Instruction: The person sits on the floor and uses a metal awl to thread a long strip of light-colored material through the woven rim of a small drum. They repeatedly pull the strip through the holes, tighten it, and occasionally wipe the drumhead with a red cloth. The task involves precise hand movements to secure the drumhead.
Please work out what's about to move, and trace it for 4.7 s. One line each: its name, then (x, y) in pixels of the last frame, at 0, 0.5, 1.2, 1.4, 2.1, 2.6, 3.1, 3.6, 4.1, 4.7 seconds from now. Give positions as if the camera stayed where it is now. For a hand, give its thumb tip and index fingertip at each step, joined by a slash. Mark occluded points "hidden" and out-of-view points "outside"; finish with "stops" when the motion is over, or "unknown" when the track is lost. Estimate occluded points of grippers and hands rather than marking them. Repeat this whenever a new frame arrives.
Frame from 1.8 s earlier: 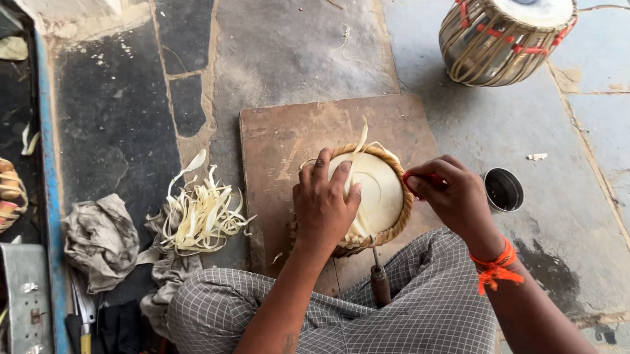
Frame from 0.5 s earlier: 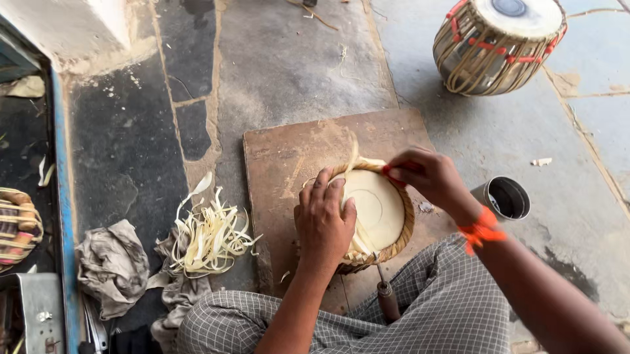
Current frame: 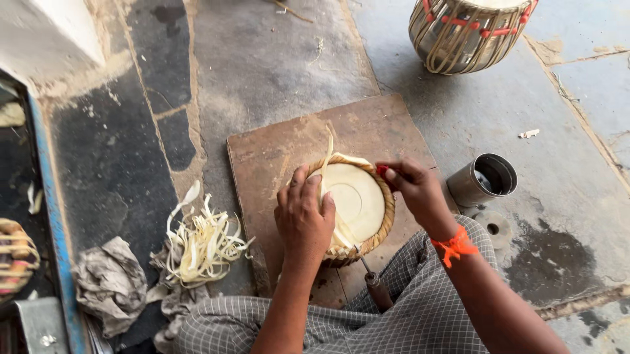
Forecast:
small drum with woven rim: (343, 208) (339, 207) (338, 206) (341, 207) (340, 204) (346, 205) (354, 201) (341, 204) (341, 204) (357, 208)
red cloth: (383, 171) (388, 198) (396, 211) (382, 256) (386, 202) (325, 160) (494, 169) (485, 137) (332, 158) (335, 159)
long pale lacing strip: (324, 182) (326, 177) (326, 175) (327, 177) (327, 170) (428, 244) (445, 251) (329, 192) stops
long pale lacing strip: (349, 159) (347, 157) (349, 159) (349, 160) (348, 160) (395, 268) (397, 247) (374, 199) stops
left hand: (328, 198)/(316, 179) (326, 197)/(315, 182) (324, 196)/(315, 182) (324, 198)/(315, 184) (320, 193)/(314, 183) (374, 241)/(371, 235) (404, 278)/(400, 256) (317, 246)/(304, 223) (274, 206)/(270, 179) (320, 189)/(308, 172)
right hand: (394, 178)/(390, 167) (393, 203)/(392, 192) (393, 214)/(391, 206) (381, 263)/(385, 249) (389, 206)/(384, 200) (341, 154)/(330, 149) (502, 174)/(492, 162) (494, 142)/(490, 132) (334, 166)/(325, 156) (342, 159)/(336, 149)

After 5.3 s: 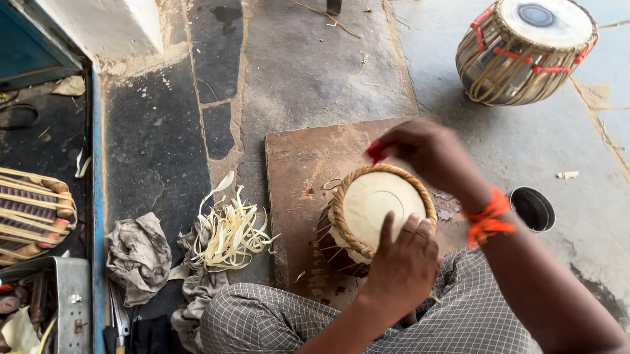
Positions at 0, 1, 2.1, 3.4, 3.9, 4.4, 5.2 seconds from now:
red cloth: (376, 151) (336, 189) (346, 220) (364, 155) (404, 142) (386, 167) (378, 171)
left hand: (437, 255)/(426, 246) (297, 173)/(340, 164) (295, 175)/(335, 167) (293, 175)/(331, 167) (297, 175)/(333, 169) (338, 186)/(337, 173) (335, 190)/(336, 177)
right hand: (386, 152)/(378, 146) (339, 194)/(331, 191) (353, 224)/(349, 217) (366, 156)/(362, 155) (404, 144)/(399, 139) (392, 169)/(389, 163) (379, 171)/(378, 165)

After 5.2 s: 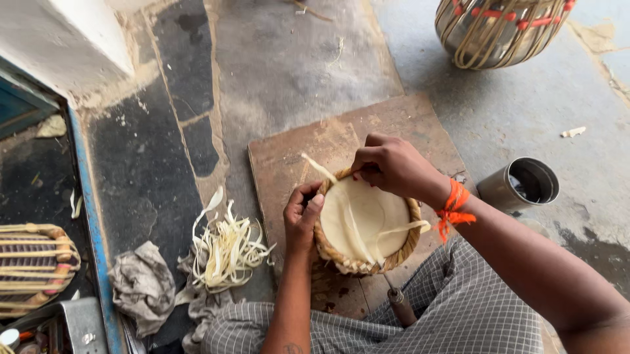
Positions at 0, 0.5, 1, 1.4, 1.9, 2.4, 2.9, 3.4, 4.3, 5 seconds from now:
small drum with woven rim: (366, 221) (365, 221) (365, 219) (366, 216) (365, 211) (365, 213) (367, 212) (360, 210) (368, 227) (366, 207)
red cloth: (357, 176) (379, 176) (402, 182) (394, 181) (426, 205) (408, 227) (396, 246) (415, 223) (315, 248) (542, 241)
long pale lacing strip: (345, 203) (345, 203) (345, 203) (345, 203) (345, 203) (345, 203) (345, 203) (345, 203) (270, 275) (355, 191)
left hand: (320, 199)/(320, 185) (318, 197)/(318, 184) (318, 193)/(319, 182) (321, 190)/(321, 180) (322, 187)/(322, 178) (321, 187)/(321, 178) (320, 188)/(320, 179) (315, 185)/(316, 177) (268, 199)/(295, 189) (289, 188)/(284, 191)
right hand: (358, 176)/(356, 170) (374, 174)/(374, 168) (401, 184)/(399, 173) (395, 179)/(396, 172) (424, 215)/(418, 204) (414, 228)/(408, 218) (402, 253)/(398, 238) (421, 224)/(420, 222) (318, 242)/(314, 244) (541, 236)/(545, 225)

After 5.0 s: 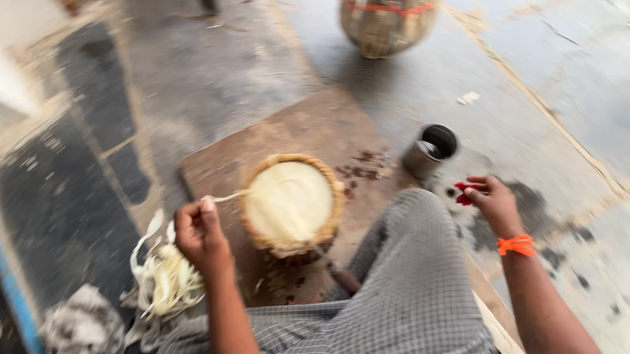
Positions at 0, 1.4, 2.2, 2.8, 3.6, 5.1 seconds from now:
small drum with woven rim: (292, 206) (292, 206) (292, 206) (292, 206) (292, 206) (271, 186)
red cloth: (466, 193) (454, 207) stops
metal awl with wooden handle: (337, 271) (337, 271) (337, 271) (337, 271) (337, 271) (296, 209)
long pale lacing strip: (236, 196) (338, 257) (301, 260) (302, 257) (276, 238) (261, 138)
left hand: (211, 205)/(208, 209) (305, 238)/(307, 231) (347, 280)/(342, 276) (338, 275)/(331, 275) (292, 253)/(286, 254) (265, 164)/(261, 158)
right hand: (465, 189)/(466, 178) (362, 281)/(357, 289) (351, 279)/(342, 251) (352, 274)/(344, 247) (346, 260)/(336, 236) (306, 209)/(282, 204)

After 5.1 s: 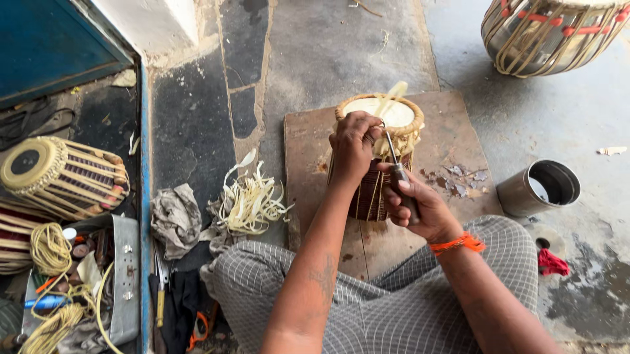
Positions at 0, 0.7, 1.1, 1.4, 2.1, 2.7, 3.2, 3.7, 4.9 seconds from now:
small drum with woven rim: (377, 152) (392, 143) (381, 172) (376, 180) (386, 176) (396, 176) (396, 176) (396, 176) (395, 171)
metal awl with wooden handle: (400, 177) (456, 261) (541, 284) (586, 316) (463, 318) (453, 314) (445, 313) (447, 336) (418, 325)
long pale lacing strip: (388, 103) (417, 149) (446, 242) (450, 248) (450, 248) (450, 248) (450, 248) (450, 248) (422, 236)
left hand: (380, 130)/(379, 123) (404, 104)/(400, 103) (390, 209)/(392, 199) (390, 225)/(391, 214) (391, 227)/(389, 212) (400, 238)/(396, 226) (419, 270)/(415, 271) (436, 284)/(424, 279) (402, 231)/(402, 214)
right hand: (404, 184)/(383, 171) (440, 285)/(443, 251) (555, 317)/(513, 268) (601, 346)/(552, 308) (454, 345)/(458, 301) (440, 343)/(442, 297) (435, 340)/(437, 297) (467, 335)/(414, 346) (416, 246)/(419, 242)

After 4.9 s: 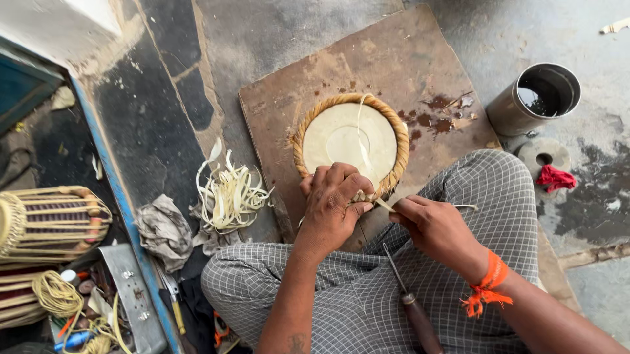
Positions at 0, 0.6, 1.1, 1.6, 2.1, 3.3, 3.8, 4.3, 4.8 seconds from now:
small drum with woven rim: (350, 148) (348, 145) (352, 152) (345, 158) (342, 160) (337, 155) stops
metal awl with wooden handle: (408, 300) (408, 300) (408, 298) (458, 253) (441, 235) (433, 221) (427, 215) (433, 215) (418, 214)
long pale lacing strip: (396, 211) (410, 204) (414, 226) stops
left hand: (373, 211)/(368, 194) (367, 204)/(370, 201) (383, 208)/(366, 184) (368, 197)/(354, 198) (368, 204)/(356, 199) (371, 213)/(367, 190) (371, 210)/(367, 185) stops
right hand: (392, 219)/(396, 214) (385, 212)/(386, 204) (414, 314)/(418, 278) (468, 283)/(462, 252) (466, 267)/(454, 219) (452, 252)/(436, 206) (439, 242)/(421, 200) (448, 241)/(437, 208) (438, 237)/(415, 196)

